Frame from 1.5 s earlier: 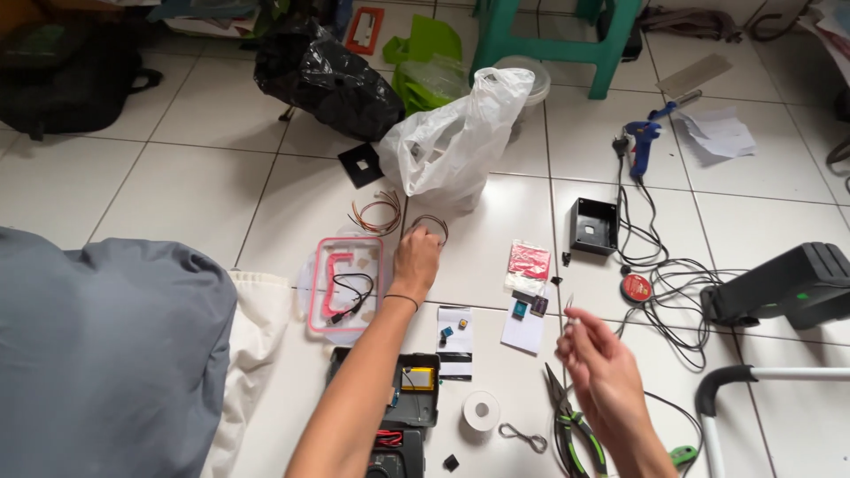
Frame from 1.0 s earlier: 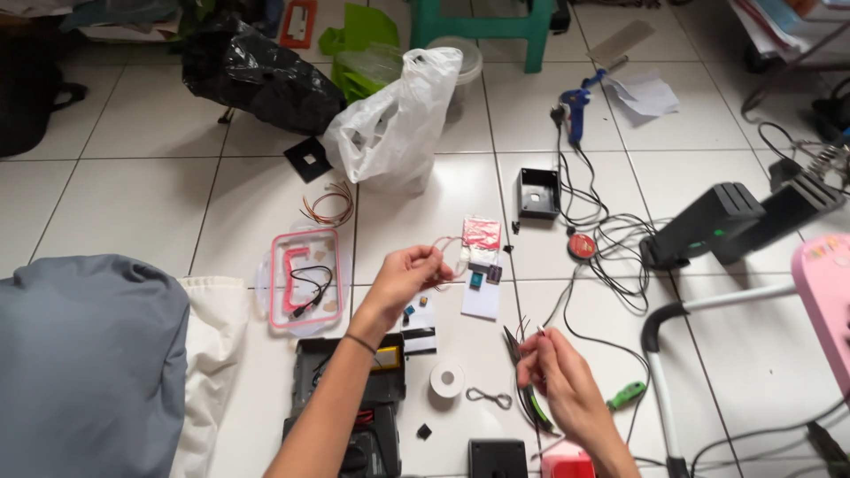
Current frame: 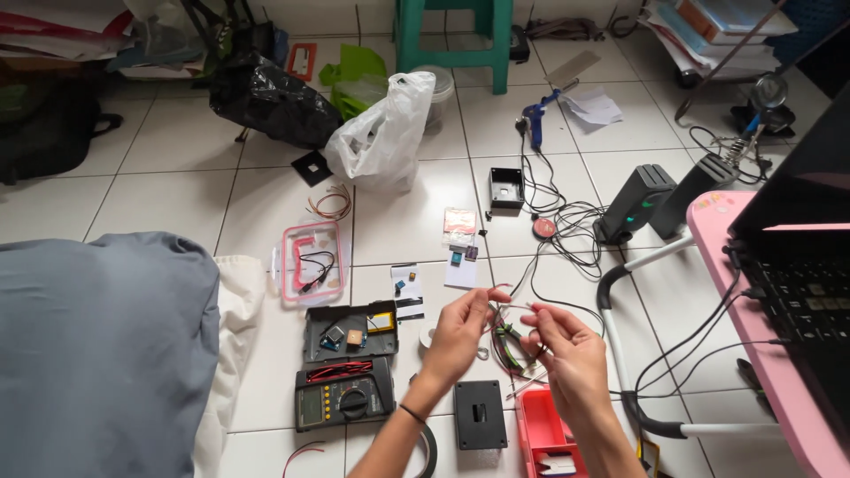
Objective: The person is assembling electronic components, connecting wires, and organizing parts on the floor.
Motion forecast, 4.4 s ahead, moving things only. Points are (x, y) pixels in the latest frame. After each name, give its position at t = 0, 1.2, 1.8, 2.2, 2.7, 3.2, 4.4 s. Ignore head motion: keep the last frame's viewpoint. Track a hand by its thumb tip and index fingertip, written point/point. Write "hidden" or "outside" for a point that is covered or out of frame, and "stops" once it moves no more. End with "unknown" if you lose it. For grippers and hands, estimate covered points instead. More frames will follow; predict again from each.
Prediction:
coiled multicolored wire bundle: (329, 204) (338, 188) (355, 182) (449, 251) (521, 307) (539, 303) (377, 220)
thin looped connector wire: (510, 311) (457, 326) (425, 286) hidden hidden hidden hidden
lined paper with teal and purple modules: (462, 266) (462, 266) (462, 266) (462, 266) (462, 266) (462, 266) (444, 276)
left hand: (485, 292)/(507, 302) (340, 203)/(341, 196) (356, 196)/(355, 198) (462, 290)/(461, 280) (522, 298)/(509, 252) (515, 292)/(516, 305) (384, 243)/(377, 220)
right hand: (545, 312)/(534, 307) (477, 307)/(477, 305) (453, 268)/(446, 262) (498, 260)/(478, 258) (519, 294)/(505, 288) (532, 287)/(518, 276) (462, 251)/(470, 242)

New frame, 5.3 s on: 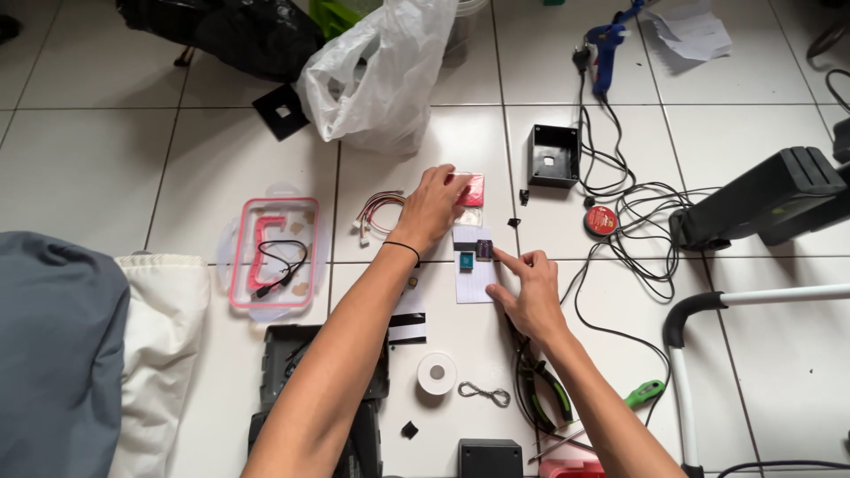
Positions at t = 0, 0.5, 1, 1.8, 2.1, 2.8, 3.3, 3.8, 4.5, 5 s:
red and clear plastic packet: (469, 197) (465, 248) stops
lined paper with teal and purple modules: (474, 264) (474, 283) (474, 293) (493, 324) stops
paper with small sensors and black strips: (408, 316) (414, 313) (421, 314) (437, 319) stops
clear pink-rimmed lid with cable: (274, 254) (274, 254) (274, 254) (274, 254) (274, 254) (308, 271) (262, 352) stops
black tray with battery and modules: (290, 356) (290, 356) (290, 356) (290, 356) (363, 375) (356, 368) (366, 364) (356, 358) (353, 377) (307, 431)
left hand: (459, 211)/(468, 176) (429, 324)/(408, 255) (429, 353)/(425, 276) (345, 348)/(354, 325) (336, 337)/(351, 327) (335, 307)/(325, 298) (358, 337)/(354, 328) (299, 362)/(291, 351) (308, 360)/(310, 352) (307, 414)/(286, 400)
right hand: (487, 291)/(494, 251) (477, 318)/(500, 258) (480, 350)/(485, 261) (428, 353)/(436, 328) (410, 353)/(421, 353) (434, 375)/(427, 355) (433, 356)/(436, 350) (439, 358)/(441, 356) (417, 370)/(424, 373) (439, 391)/(447, 397)

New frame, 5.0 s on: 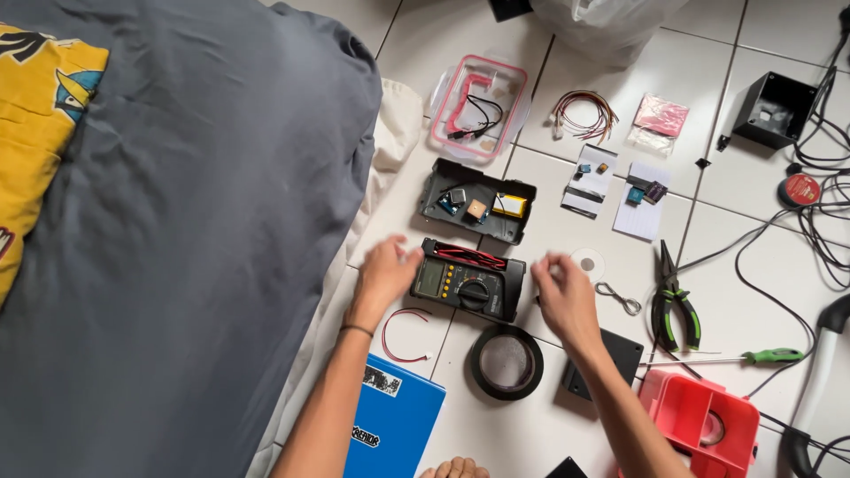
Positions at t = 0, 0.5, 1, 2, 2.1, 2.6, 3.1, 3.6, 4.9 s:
short red and black wire: (401, 335) (401, 335) (451, 338) (608, 140) (617, 115) (612, 65) (600, 36) hidden hidden
twisted loop of solder wire: (618, 297) (618, 297) (618, 297) (618, 297) (618, 297) (618, 297) (618, 297) (618, 297) (628, 211)
left hand: (412, 246)/(396, 231) (401, 266)/(398, 255) (426, 297)/(424, 287) (564, 168)/(567, 168) (568, 162)/(570, 160) (582, 114)/(581, 107) (564, 89)/(566, 81) (519, 69)/(507, 61) (565, 272)/(561, 264)
right hand: (536, 264)/(539, 274) (512, 283)/(514, 292) (476, 346)/(465, 346) (595, 168)/(586, 174) (601, 149)/(594, 155) (591, 110)/(600, 120) (577, 101)/(578, 114) (569, 91)/(571, 92) (617, 218)/(631, 227)

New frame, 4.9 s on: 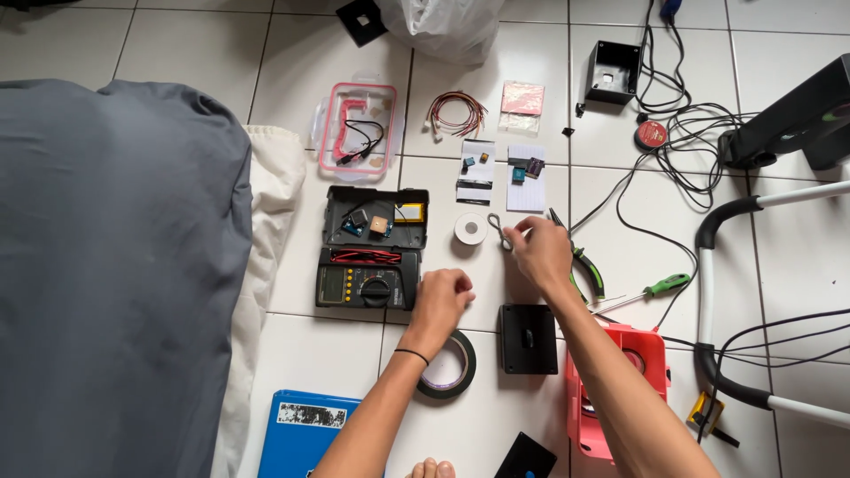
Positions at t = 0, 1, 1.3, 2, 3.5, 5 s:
twisted loop of solder wire: (499, 232) outside stops
small black square component: hidden (549, 189) (552, 119) hidden hidden hidden
left hand: (469, 295)/(464, 288) (523, 227)/(527, 216) (502, 185)/(517, 190) (465, 140)/(480, 142) (758, 291)/(795, 249) (592, 265)/(596, 273)
right hand: (503, 237)/(518, 241) (543, 214)/(545, 202) (555, 138)/(555, 138) (516, 106)/(521, 99) (746, 313)/(738, 303) (670, 389)/(692, 371)

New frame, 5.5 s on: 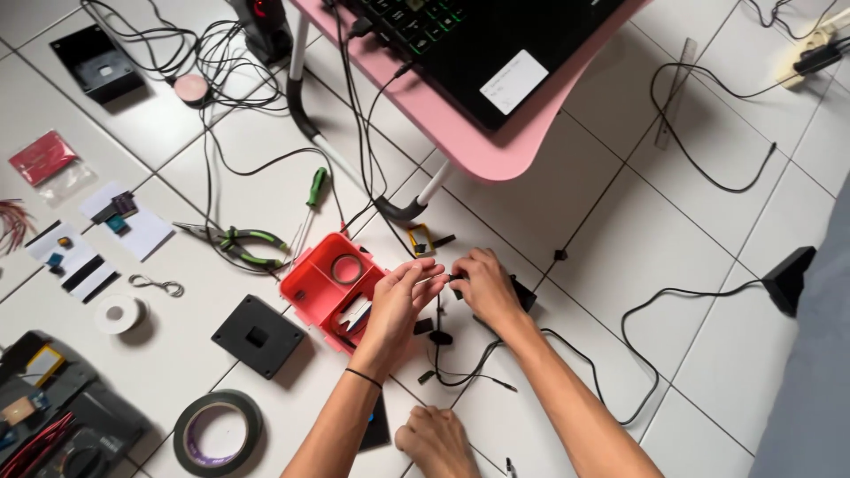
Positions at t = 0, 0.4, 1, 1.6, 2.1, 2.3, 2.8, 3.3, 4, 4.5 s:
black pin header strip: (457, 278) hidden hidden (484, 208) (481, 203) (483, 212) (486, 225) (494, 211) (537, 235) (561, 249)
left hand: (416, 264)/(433, 264) (446, 235)/(462, 236) (445, 224)/(460, 220) (483, 201)/(483, 193) (449, 172)/(452, 165) (454, 180)/(457, 172) (456, 191)/(461, 184) (463, 216)/(467, 209) (513, 266)/(515, 261) (476, 257)/(487, 252)
right hand: (452, 284)/(456, 273) (479, 266)/(480, 259) (484, 266)/(479, 258) (493, 206)/(497, 190) (478, 216)/(478, 192) (481, 211)/(481, 197) (485, 215)/(486, 209) (507, 209)/(506, 202) (519, 267)/(515, 259) (569, 256)/(572, 248)

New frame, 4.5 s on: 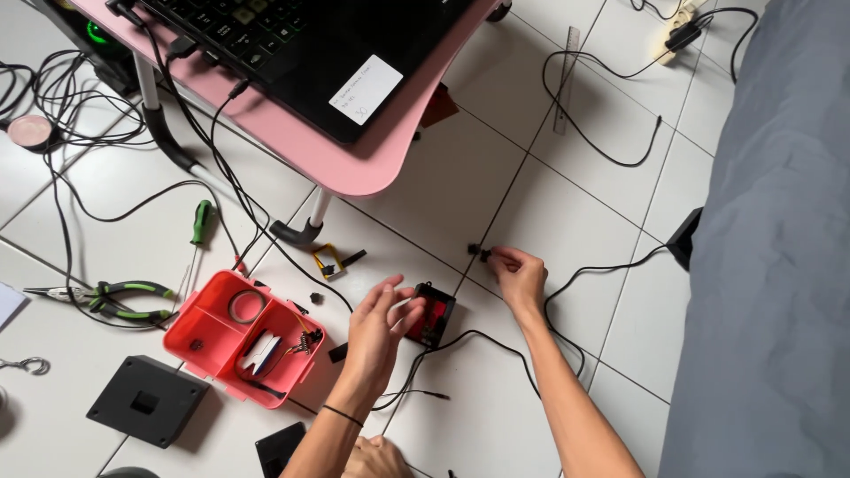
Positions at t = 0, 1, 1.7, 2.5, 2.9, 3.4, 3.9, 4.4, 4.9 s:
black pin header strip: (485, 254) (491, 286) (491, 286) (491, 286) (491, 286) (491, 286) (491, 286) (491, 286) hidden
black pin header strip: (353, 258) (379, 274) (473, 269) (467, 277) (455, 277) hidden hidden hidden hidden
red compartment box: (244, 337) (244, 337) (244, 337) (244, 337) (244, 337) (244, 337) outside outside outside
left hand: (391, 288)/(405, 278) (385, 300)/(397, 293) (394, 303)/(411, 299) (387, 295)/(398, 289) (391, 297)/(387, 281) (330, 291)/(348, 287) outside/(107, 466) (75, 471)/(76, 475) (106, 475)/(88, 469)
right hand: (495, 259)/(496, 250) (412, 264)/(407, 261) (483, 268)/(483, 268) (489, 277)/(484, 276) (478, 279)/(470, 279) (454, 307)/(457, 298) (314, 430)/(323, 404) (214, 451)/(218, 430) (151, 409)/(145, 412)

